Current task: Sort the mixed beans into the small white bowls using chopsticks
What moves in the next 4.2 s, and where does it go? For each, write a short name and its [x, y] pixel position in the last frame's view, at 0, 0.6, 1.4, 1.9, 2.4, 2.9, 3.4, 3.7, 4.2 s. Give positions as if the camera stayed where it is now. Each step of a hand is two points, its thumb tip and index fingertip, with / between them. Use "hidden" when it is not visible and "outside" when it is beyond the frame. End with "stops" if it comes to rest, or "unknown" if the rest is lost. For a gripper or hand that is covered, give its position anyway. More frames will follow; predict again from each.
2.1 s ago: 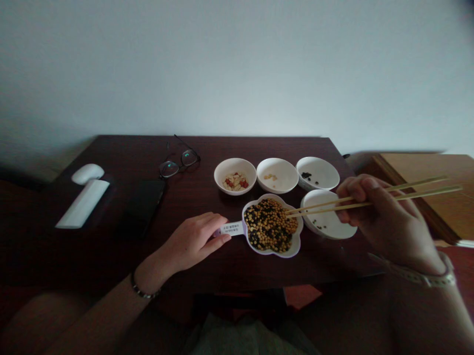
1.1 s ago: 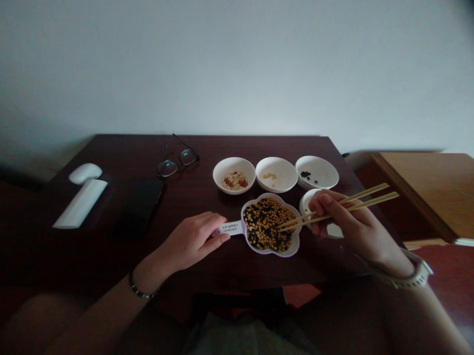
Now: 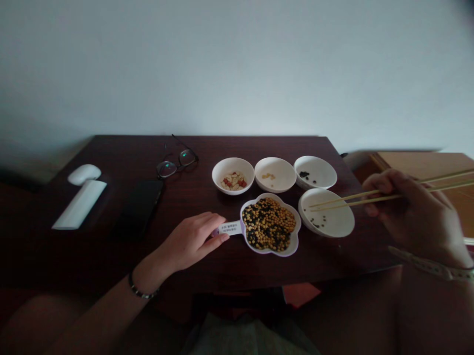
pair of wooden chopsticks: [339, 207] [332, 208] [337, 205] [358, 201] [380, 196] [333, 209] [334, 207] [332, 207] [337, 206]

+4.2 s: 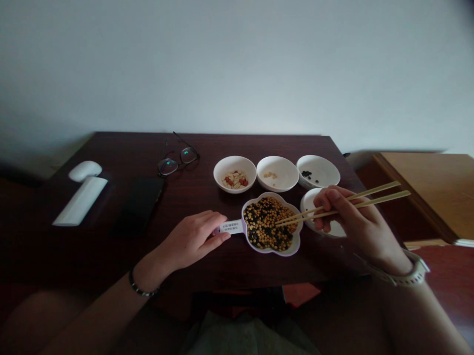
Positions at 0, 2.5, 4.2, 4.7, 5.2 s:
pair of wooden chopsticks: [341, 206] [384, 198] [378, 198] [406, 181] [359, 206]
right hand: [327, 190]/[324, 212] [375, 178]/[373, 202] [373, 179]/[370, 203] [405, 167]/[396, 179] [343, 188]/[340, 210]

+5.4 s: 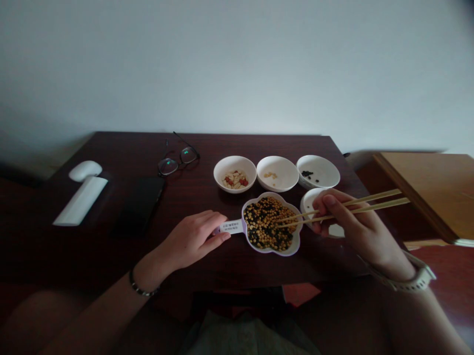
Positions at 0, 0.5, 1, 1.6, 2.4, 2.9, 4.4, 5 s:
pair of wooden chopsticks: [341, 210] [342, 209] [348, 207] [356, 205] [349, 204] [348, 203] [334, 207] [334, 208]
left hand: [227, 233]/[226, 230] [228, 233]/[226, 229] [228, 233]/[227, 229] [228, 233]/[226, 230] [228, 233]/[226, 230] [198, 202]/[200, 200] [200, 205]/[206, 196] [214, 223]/[224, 216]
right hand: [325, 196]/[320, 214] [326, 195]/[319, 213] [331, 193]/[323, 210] [336, 190]/[330, 209] [334, 189]/[327, 207] [332, 190]/[325, 207] [321, 193]/[315, 211] [320, 194]/[316, 214]

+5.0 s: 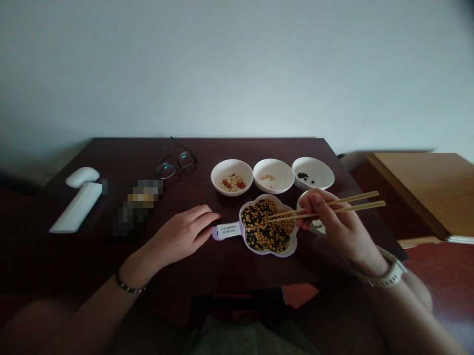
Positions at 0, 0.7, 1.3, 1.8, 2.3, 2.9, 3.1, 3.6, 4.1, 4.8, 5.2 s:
pair of wooden chopsticks: [325, 209] [340, 204] [365, 171] [304, 194] [298, 209] [297, 209] [303, 205] [337, 183] [357, 180] [300, 211] [298, 214]
right hand: [312, 196]/[309, 215] [342, 183]/[341, 205] [353, 150]/[345, 171] [296, 176]/[293, 197] [286, 195]/[285, 215] [285, 196]/[282, 216] [293, 189]/[291, 211] [328, 165]/[320, 184] [348, 160]/[341, 182] [285, 198]/[288, 220] [282, 201]/[284, 222]

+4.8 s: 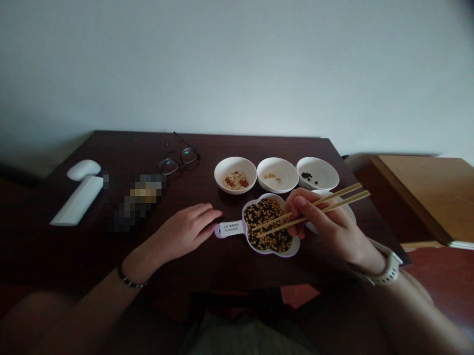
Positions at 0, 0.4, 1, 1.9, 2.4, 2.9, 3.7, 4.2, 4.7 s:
pair of wooden chopsticks: [310, 211] [307, 214] [308, 214] [304, 215] [317, 209] [382, 174] [318, 205] [308, 207] [308, 208]
right hand: [294, 197]/[296, 220] [291, 199]/[291, 222] [292, 199]/[291, 222] [290, 201]/[288, 221] [305, 190]/[303, 214] [372, 152]/[368, 177] [305, 189]/[301, 208] [295, 195]/[292, 214] [293, 196]/[292, 214]

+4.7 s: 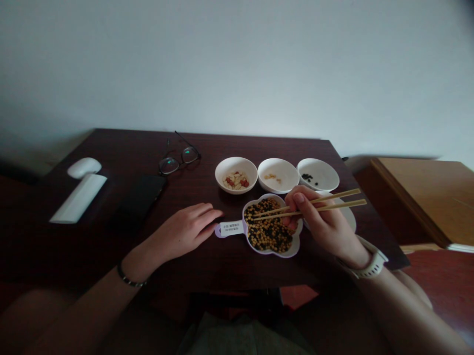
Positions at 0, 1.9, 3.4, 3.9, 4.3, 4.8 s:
pair of wooden chopsticks: [309, 208] [388, 169] [321, 205] [362, 183] [388, 168] [376, 173]
left hand: [216, 224]/[223, 216] [215, 224]/[222, 216] [216, 224]/[223, 216] [222, 240]/[231, 218] [227, 237]/[228, 228] [228, 234]/[228, 226]
right hand: [294, 196]/[292, 214] [379, 154]/[366, 169] [313, 187]/[309, 209] unknown

